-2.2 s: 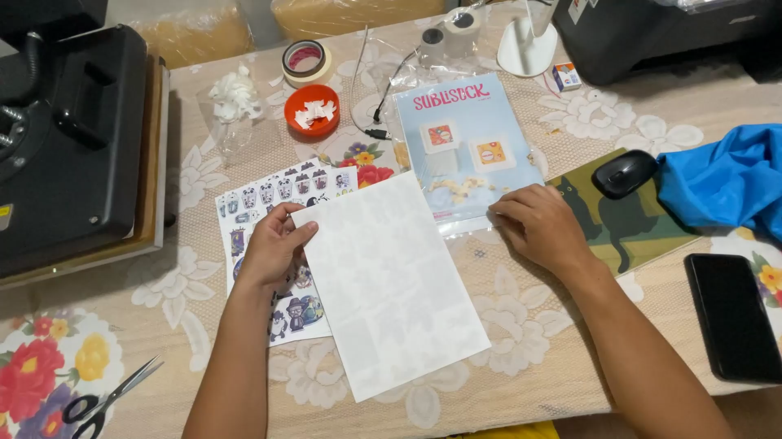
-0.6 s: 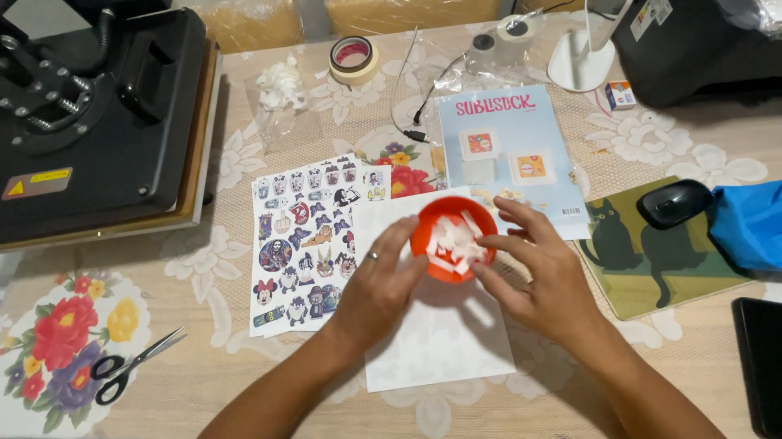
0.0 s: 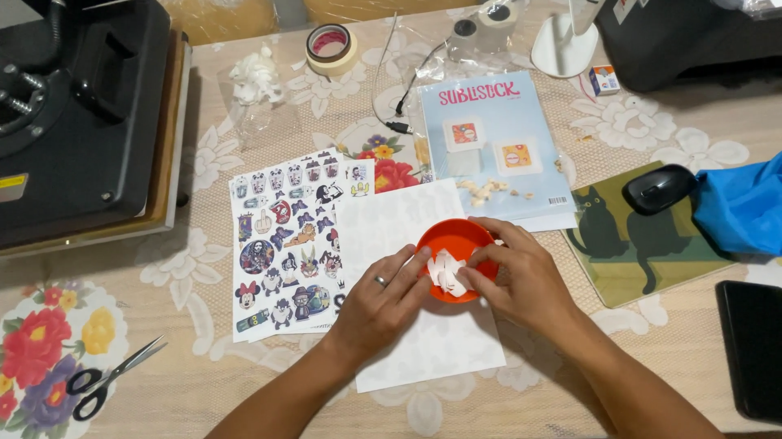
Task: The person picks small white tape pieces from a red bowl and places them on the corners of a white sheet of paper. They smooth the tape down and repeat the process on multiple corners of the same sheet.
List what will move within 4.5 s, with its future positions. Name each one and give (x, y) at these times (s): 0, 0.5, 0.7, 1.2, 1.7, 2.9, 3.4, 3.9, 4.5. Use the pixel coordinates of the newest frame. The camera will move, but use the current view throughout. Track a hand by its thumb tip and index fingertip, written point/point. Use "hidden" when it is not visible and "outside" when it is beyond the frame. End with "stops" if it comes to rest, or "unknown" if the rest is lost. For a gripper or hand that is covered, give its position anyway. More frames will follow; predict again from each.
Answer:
red bowl of tape pieces: (456, 261) (468, 274) (468, 273) (428, 220) (338, 105) stops
small white tape strip: hidden hidden (468, 269) (504, 260) (500, 244) (473, 262) (494, 253) (479, 244) (420, 240)
left hand: (421, 280)/(426, 282) (434, 290)/(440, 283) (438, 291)/(439, 285) (398, 253)/(407, 248) (328, 130)/(332, 123) (360, 262)/(355, 260) (356, 254)/(355, 255) (356, 247)/(356, 247) (417, 243)/(412, 241)
right hand: (466, 269)/(469, 263) (460, 276)/(458, 267) (468, 270)/(471, 263) (514, 253)/(518, 251) (498, 247)/(497, 240) (475, 264)/(471, 262) (491, 247)/(496, 253) (496, 238)/(493, 235) (454, 231)/(428, 199)

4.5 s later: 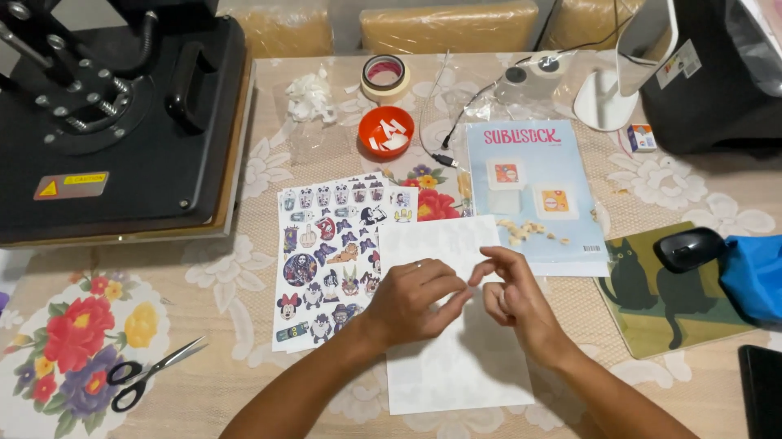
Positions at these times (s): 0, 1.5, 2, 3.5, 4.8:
small white tape strip: (472, 289) (476, 273) (475, 280) (494, 292) (518, 278)
left hand: (469, 291)/(464, 289) (473, 277)/(477, 281) (469, 286)/(477, 287) (474, 299)/(482, 301) (461, 276)/(441, 239)
right hand: (508, 286)/(478, 250) (490, 273)/(480, 276) (479, 293)/(480, 279) (523, 292)/(514, 286) (578, 267)/(525, 279)

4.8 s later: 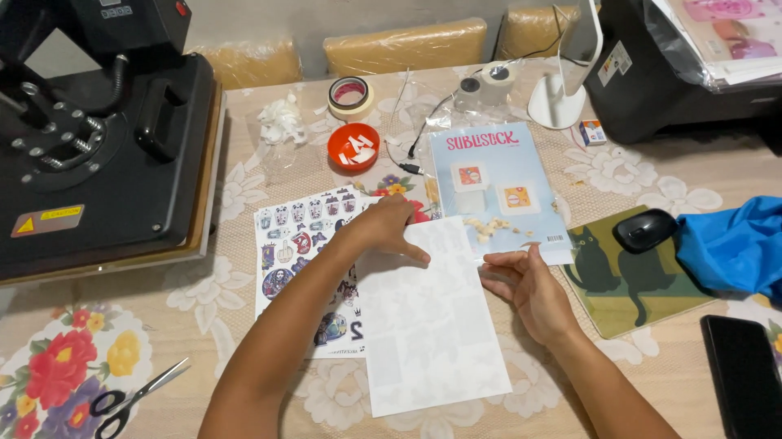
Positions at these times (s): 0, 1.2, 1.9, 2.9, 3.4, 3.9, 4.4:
white sheet of paper: (430, 312) (444, 295) (453, 293) (454, 301) (453, 303) (452, 304) (454, 298)
small white tape strip: (484, 262) (551, 273) (555, 241) (418, 213) (418, 216) stops
left hand: (428, 265)/(409, 232) (380, 245)/(386, 197) (402, 251)/(415, 229) (406, 251)/(400, 255) (405, 249)/(397, 256) (403, 245)/(413, 235) (407, 246)/(424, 241)
right hand: (537, 247)/(490, 263) (570, 265)/(506, 250) (563, 279)/(561, 247) (448, 202)/(420, 204) (432, 210)/(418, 212) (433, 208)/(418, 211) (429, 232)/(432, 209)

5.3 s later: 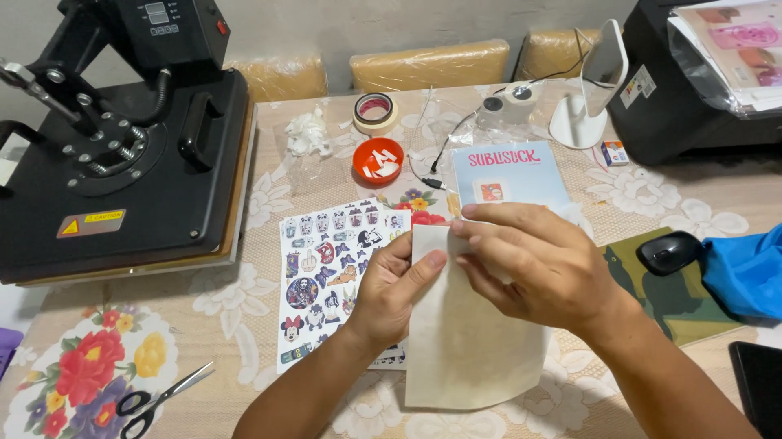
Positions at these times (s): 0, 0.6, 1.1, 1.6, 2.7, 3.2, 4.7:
white sheet of paper: (477, 317) (475, 320) (470, 323) (471, 322) (473, 321) (470, 323) (463, 327)
left hand: (438, 255)/(454, 230) (443, 263)/(450, 243) (442, 265)/(449, 248) (449, 272)/(445, 240) (440, 273)/(441, 252) (437, 263)/(449, 257) (438, 274)/(433, 244)
right hand: (460, 258)/(470, 240) (472, 256)/(496, 236) (452, 263)/(459, 245) (452, 266)/(465, 237) (453, 265)/(462, 248) (455, 258)/(459, 241) (456, 247)/(445, 236)

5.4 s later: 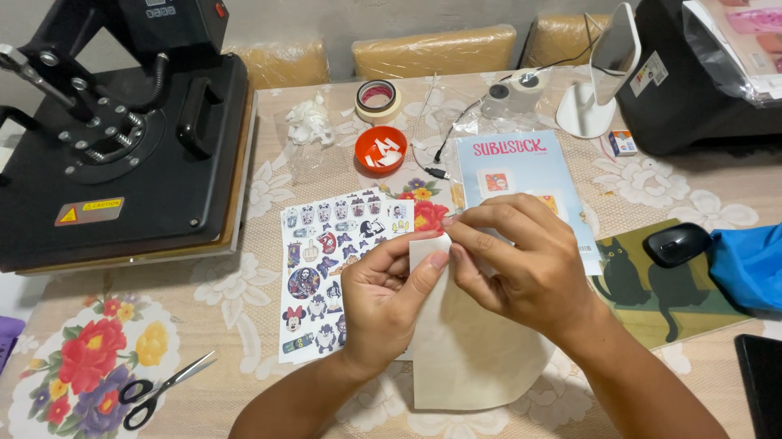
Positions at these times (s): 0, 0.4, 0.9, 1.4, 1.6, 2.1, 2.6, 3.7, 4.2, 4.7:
left hand: (440, 260)/(438, 235) (436, 258)/(434, 234) (439, 264)/(436, 240) (443, 269)/(438, 243) (440, 270)/(436, 247) (440, 272)/(435, 248) (438, 270)/(431, 245) (437, 267)/(433, 246) (439, 270)/(434, 247) (439, 279)/(439, 258)
right hand: (453, 243)/(450, 232) (461, 247)/(458, 237) (451, 245)/(460, 245) (455, 242)/(463, 241) (459, 249)/(459, 243) (454, 250)/(456, 247) (453, 249)/(452, 241) (457, 251)/(453, 237) (456, 258)/(463, 254) (456, 249)/(472, 259)

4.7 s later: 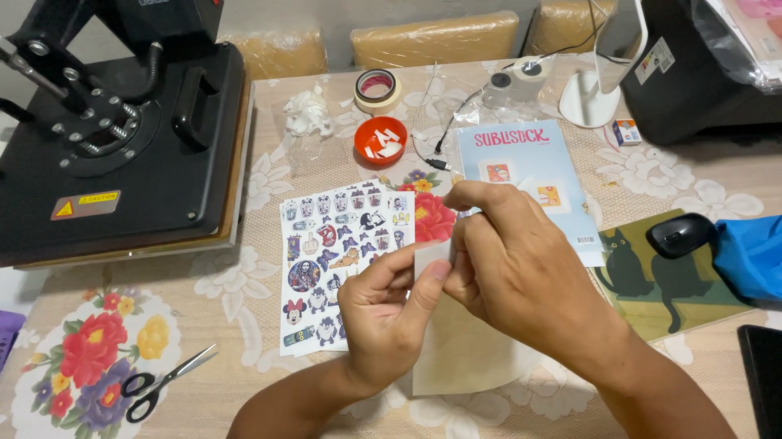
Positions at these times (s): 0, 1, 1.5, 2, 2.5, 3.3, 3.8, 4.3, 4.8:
white sheet of paper: (468, 327) (467, 333) (467, 335) (469, 342) (467, 344) (460, 346) (461, 347) (470, 349) (481, 350)
left hand: (441, 271)/(440, 250) (441, 272)/(436, 247) (441, 278)/(439, 253) (441, 280)/(440, 258) (443, 288)/(438, 259) (438, 291)/(437, 262) stops
right hand: (458, 241)/(474, 251) (467, 252)/(476, 252) (469, 247)/(476, 258) (462, 264)/(477, 262) (475, 258)/(477, 262) (452, 269)/(479, 272) (473, 261)/(484, 266) (482, 258)/(489, 263) (498, 250)/(499, 254)

